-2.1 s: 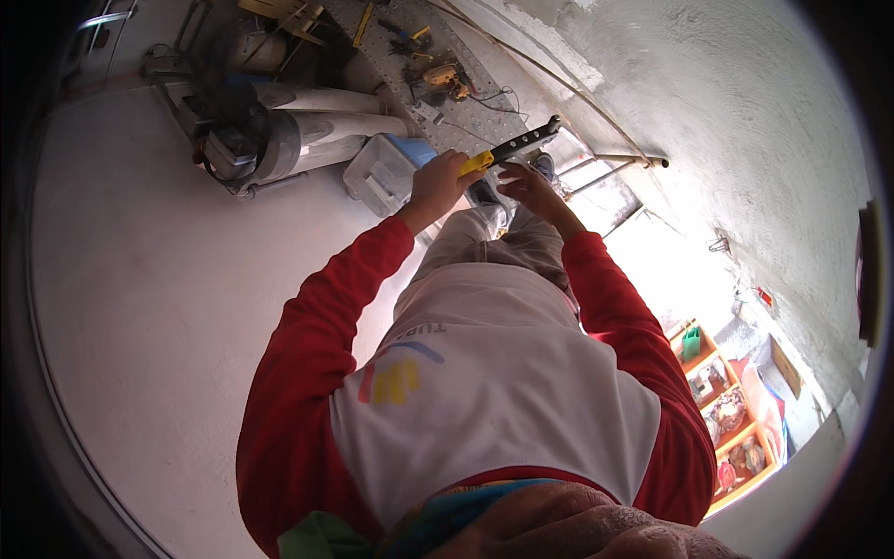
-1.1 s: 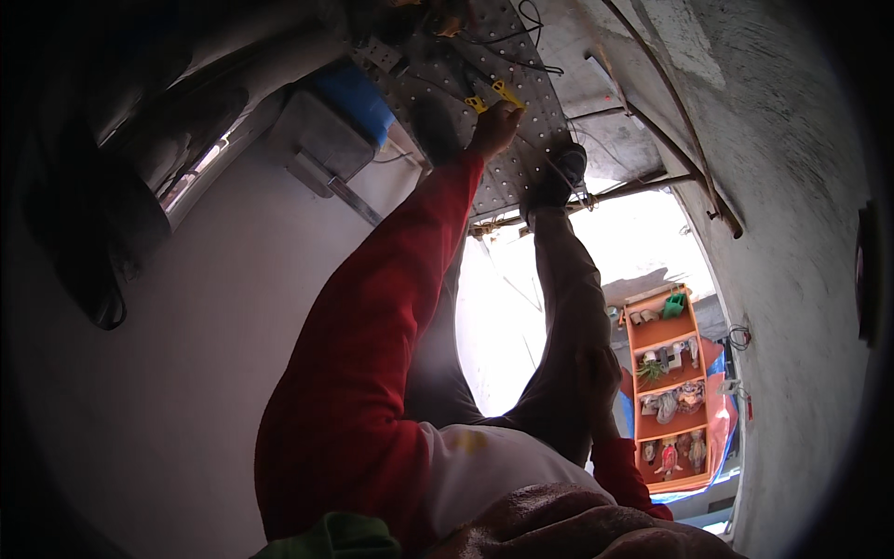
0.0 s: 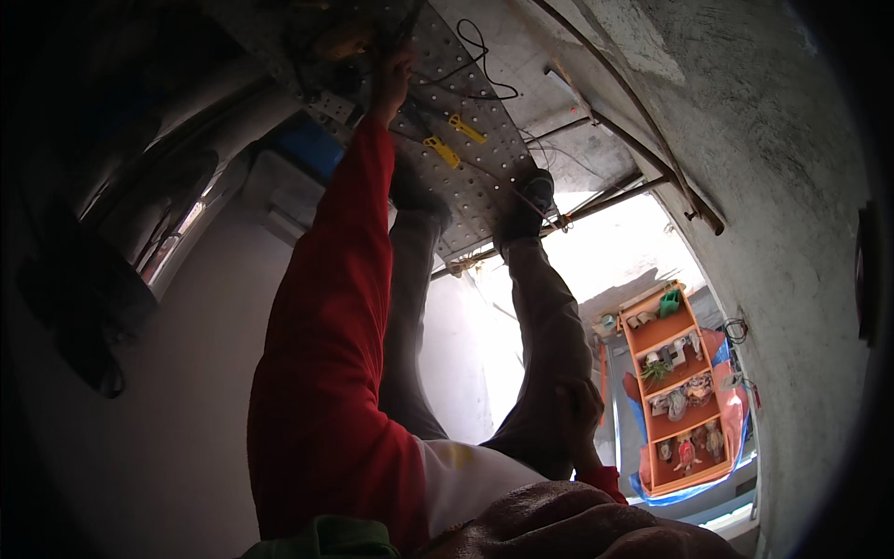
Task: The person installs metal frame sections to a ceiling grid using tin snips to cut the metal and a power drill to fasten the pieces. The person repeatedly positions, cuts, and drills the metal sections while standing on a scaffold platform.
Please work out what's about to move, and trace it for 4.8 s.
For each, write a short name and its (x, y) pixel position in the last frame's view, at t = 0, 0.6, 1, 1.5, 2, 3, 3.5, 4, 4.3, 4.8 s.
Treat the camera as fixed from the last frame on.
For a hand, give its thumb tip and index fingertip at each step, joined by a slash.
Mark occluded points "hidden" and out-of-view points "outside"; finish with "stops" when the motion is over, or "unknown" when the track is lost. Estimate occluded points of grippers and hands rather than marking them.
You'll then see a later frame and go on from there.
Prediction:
dark tin snips: (405, 34) (568, 162) hidden hidden hidden hidden hidden hidden hidden hidden
left hand: (411, 58)/(415, 52) (506, 233)/(520, 184) outside unknown
right hand: (560, 388)/(566, 383) (561, 395)/(566, 374) outside unknown

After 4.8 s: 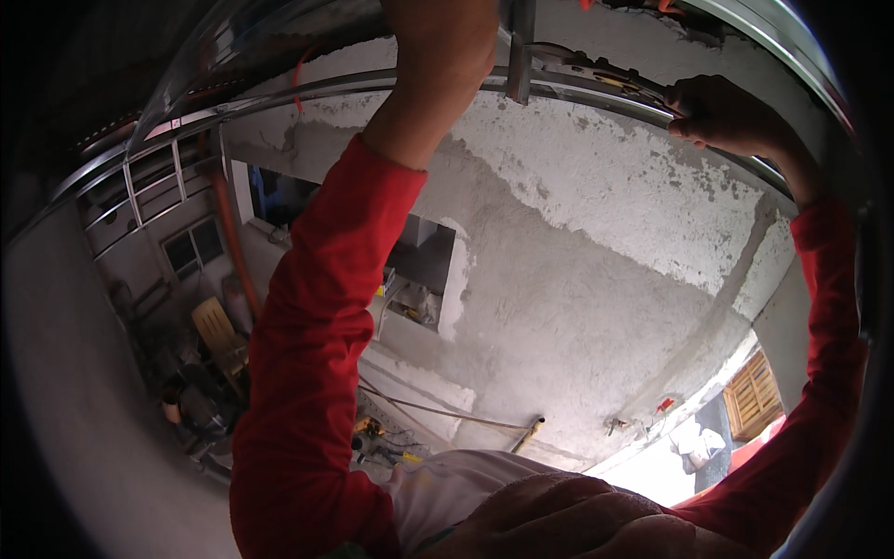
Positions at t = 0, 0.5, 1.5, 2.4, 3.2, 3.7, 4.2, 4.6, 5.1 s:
dark tin snips: (623, 77) (623, 82) (636, 68) (645, 65) (680, 50) (655, 27) (620, 33) (576, 57) (533, 167)
narrow galvanized metal channel: (520, 71) (520, 71) (520, 71) (520, 71) (520, 71) (519, 67) (515, 71) (496, 60) (486, 42)
left hand: outside outside outside outside (534, 115)/(471, 9) (522, 86)/(506, 33) (520, 90)/(498, 29) (488, 72)/(477, 22) (461, 45)/outside
right hand: (672, 134)/(671, 110) (670, 132)/(679, 121) (687, 120)/(715, 115) (706, 119)/(724, 114) (672, 109)/(669, 118) (651, 66)/(651, 76) (604, 75)/(586, 88) (509, 94)/(497, 86) (492, 197)/(497, 188)

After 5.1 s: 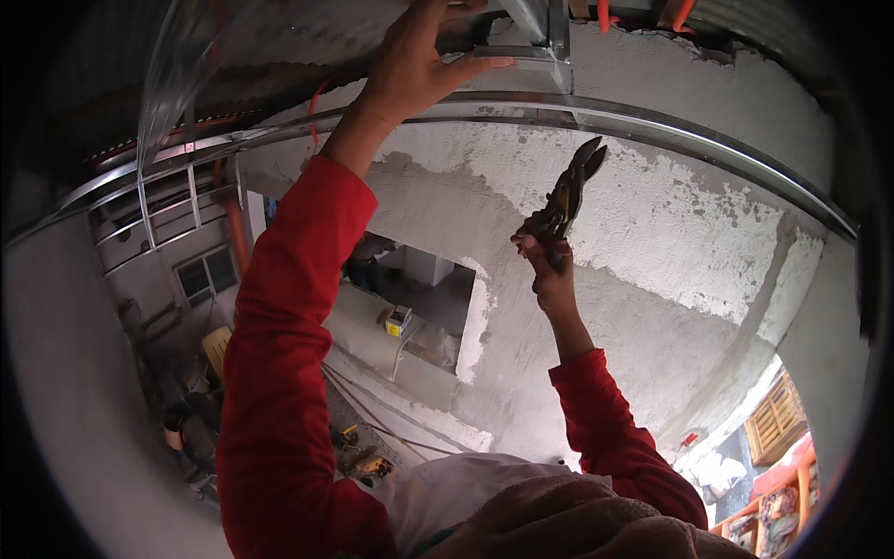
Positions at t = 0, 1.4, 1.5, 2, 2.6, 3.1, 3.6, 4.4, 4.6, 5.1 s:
dark tin snips: (564, 200) (546, 148) (547, 146) (549, 149) (556, 162) (554, 164) (554, 167) (526, 197) (522, 192) (606, 189)
narrow galvanized metal channel: (517, 57) (480, 54) (489, 54) (482, 52) hidden hidden hidden hidden hidden hidden
left hand: (489, 61)/outside outside/(558, 2) outside/(558, 3) outside outside (548, 1)/(529, 29) outside outside/(528, 20) (572, 4)/outside (553, 17)/(527, 37)
right hand: (522, 234)/(526, 224) (506, 196)/(521, 203) (505, 195)/(520, 201) (502, 203)/(527, 217) (513, 222)/(528, 232) (512, 225)/(526, 238) (511, 225)/(525, 233) (474, 255)/(501, 272) (481, 272)/(496, 282) (579, 257)/(570, 246)

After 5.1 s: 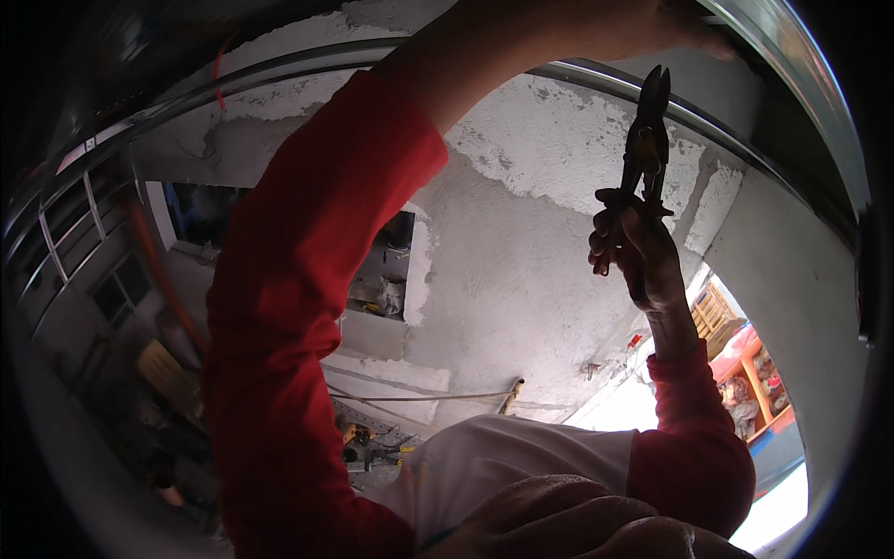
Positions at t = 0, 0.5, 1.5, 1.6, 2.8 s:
dark tin snips: (645, 151) (677, 68) (666, 59) (666, 58) (528, 281)
left hand: (701, 62)/(639, 38) (569, 40)/outside (581, 10)/outside (581, 11)/outside unknown
right hand: (633, 202)/(606, 190) (673, 105)/(686, 95) (662, 95)/(676, 92) (662, 95)/(676, 92) (529, 307)/(530, 299)

